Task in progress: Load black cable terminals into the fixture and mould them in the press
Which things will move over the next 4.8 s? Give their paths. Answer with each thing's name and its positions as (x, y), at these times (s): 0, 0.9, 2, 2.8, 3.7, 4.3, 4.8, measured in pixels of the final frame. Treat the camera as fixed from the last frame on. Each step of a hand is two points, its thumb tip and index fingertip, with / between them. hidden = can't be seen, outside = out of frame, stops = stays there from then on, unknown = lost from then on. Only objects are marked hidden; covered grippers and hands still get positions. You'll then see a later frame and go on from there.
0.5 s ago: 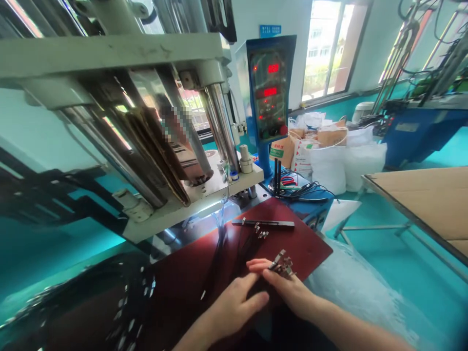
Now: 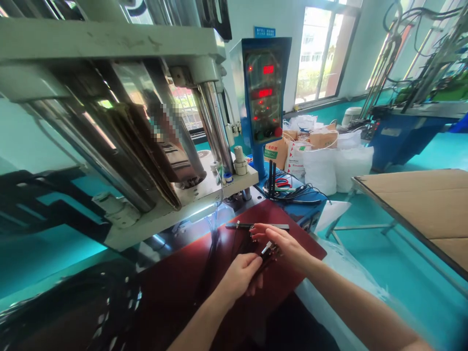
black cable bundle with metal terminals: (264, 256) (149, 227) (253, 258) (252, 245) (258, 247) stops
long metal fixture bar: (257, 226) (257, 226) (257, 226) (278, 230) (267, 233) stops
left hand: (263, 257)/(264, 271) (133, 231)/(151, 219) (263, 240)/(263, 245) (263, 249)/(256, 251) (272, 251)/(269, 258) (267, 251)/(268, 256) (274, 254)/(271, 257)
right hand: (267, 229)/(256, 225) (128, 209)/(144, 222) (232, 235)/(225, 229) (290, 244)/(287, 245) (275, 242)/(266, 239) stops

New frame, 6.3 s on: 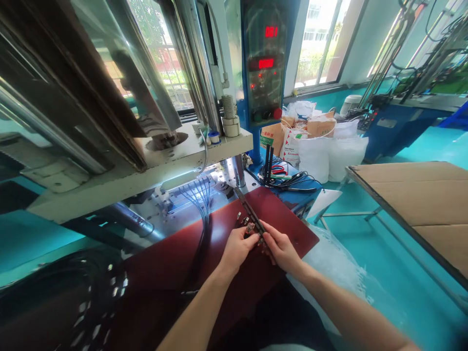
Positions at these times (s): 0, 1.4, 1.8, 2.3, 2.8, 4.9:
black cable bundle with metal terminals: (247, 228) (246, 231) (246, 235) (245, 233) (242, 237) (230, 241)
black cable bundle with metal terminals: (204, 232) (204, 232) (204, 232) (204, 232) (204, 232) (205, 212)
long metal fixture bar: (256, 224) (256, 226) (253, 228) (253, 228) (253, 230) (226, 232)
left hand: (260, 233)/(258, 241) (253, 223)/(246, 228) (245, 220)/(242, 222) (244, 222)/(238, 226) (234, 215)/(233, 219) (208, 201)/(207, 202)

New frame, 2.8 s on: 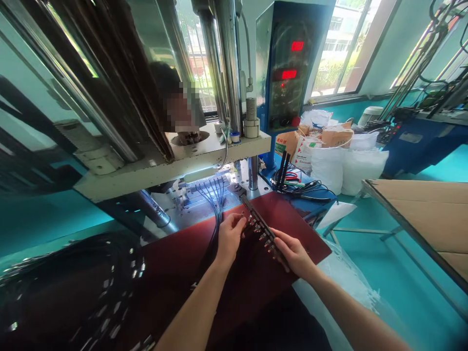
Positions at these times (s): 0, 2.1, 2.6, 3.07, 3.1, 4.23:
black cable bundle with metal terminals: (253, 239) (240, 242) stops
black cable bundle with metal terminals: (217, 226) (218, 211) (211, 208) (216, 206) (219, 206) (289, 252)
long metal fixture bar: (266, 233) (239, 232) stops
long metal fixture bar: hidden hidden hidden (217, 186) (217, 186) (277, 218)
left hand: (248, 216)/(246, 221) (221, 201)/(221, 201) (219, 194)/(217, 198) (219, 190)/(225, 191) (220, 190)/(227, 191) (300, 245)/(302, 254)

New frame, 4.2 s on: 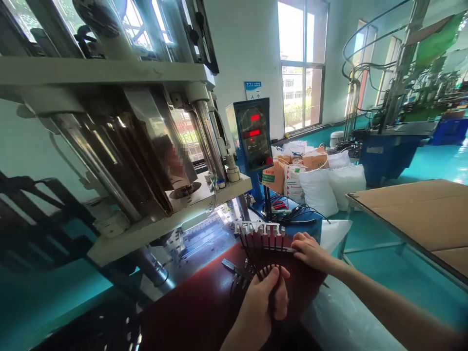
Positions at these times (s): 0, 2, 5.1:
black cable bundle with metal terminals: (238, 291) (237, 295) (208, 256)
black cable bundle with metal terminals: (266, 271) (102, 325) hidden
long metal fixture bar: (234, 269) (245, 280) (207, 230)
long metal fixture bar: (269, 248) (250, 245) (250, 245)
left hand: (280, 266)/(286, 276) (92, 309)/(95, 302) (193, 247)/(203, 231)
right hand: (296, 251)/(291, 248) (275, 307)/(267, 298) (215, 223)/(212, 223)

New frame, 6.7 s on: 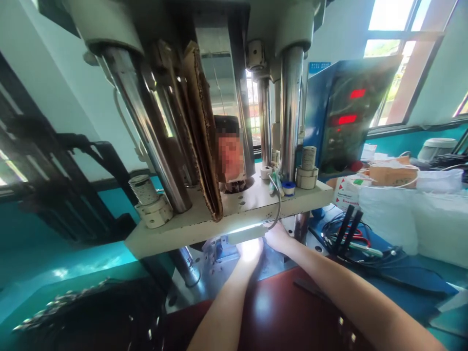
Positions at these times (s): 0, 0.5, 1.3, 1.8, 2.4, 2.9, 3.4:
black cable bundle with metal terminals: (256, 271) (252, 271) (248, 269) (249, 269) (246, 274) stops
long metal fixture bar: hidden hidden (250, 244) (251, 240) hidden hidden (241, 243)
left hand: (256, 231)/(255, 234) (256, 232)/(255, 231) (250, 241)/(249, 236) (252, 239)/(250, 231) unknown
right hand: (263, 231)/(260, 233) (266, 233)/(259, 231) (259, 246)/(253, 238) (266, 243)/(255, 233) (269, 232)/(263, 232) (264, 230)/(267, 229) (242, 246)/(240, 240)

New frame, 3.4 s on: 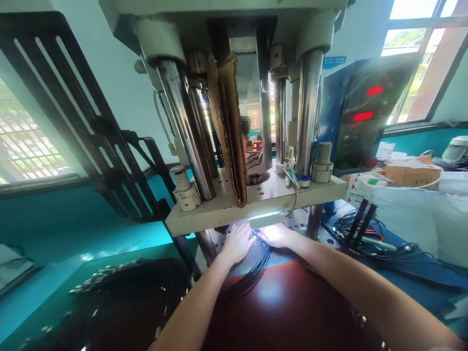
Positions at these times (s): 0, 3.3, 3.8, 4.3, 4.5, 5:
black cable bundle with metal terminals: (259, 261) (258, 271) stops
black cable bundle with metal terminals: hidden outside outside outside (343, 344) outside

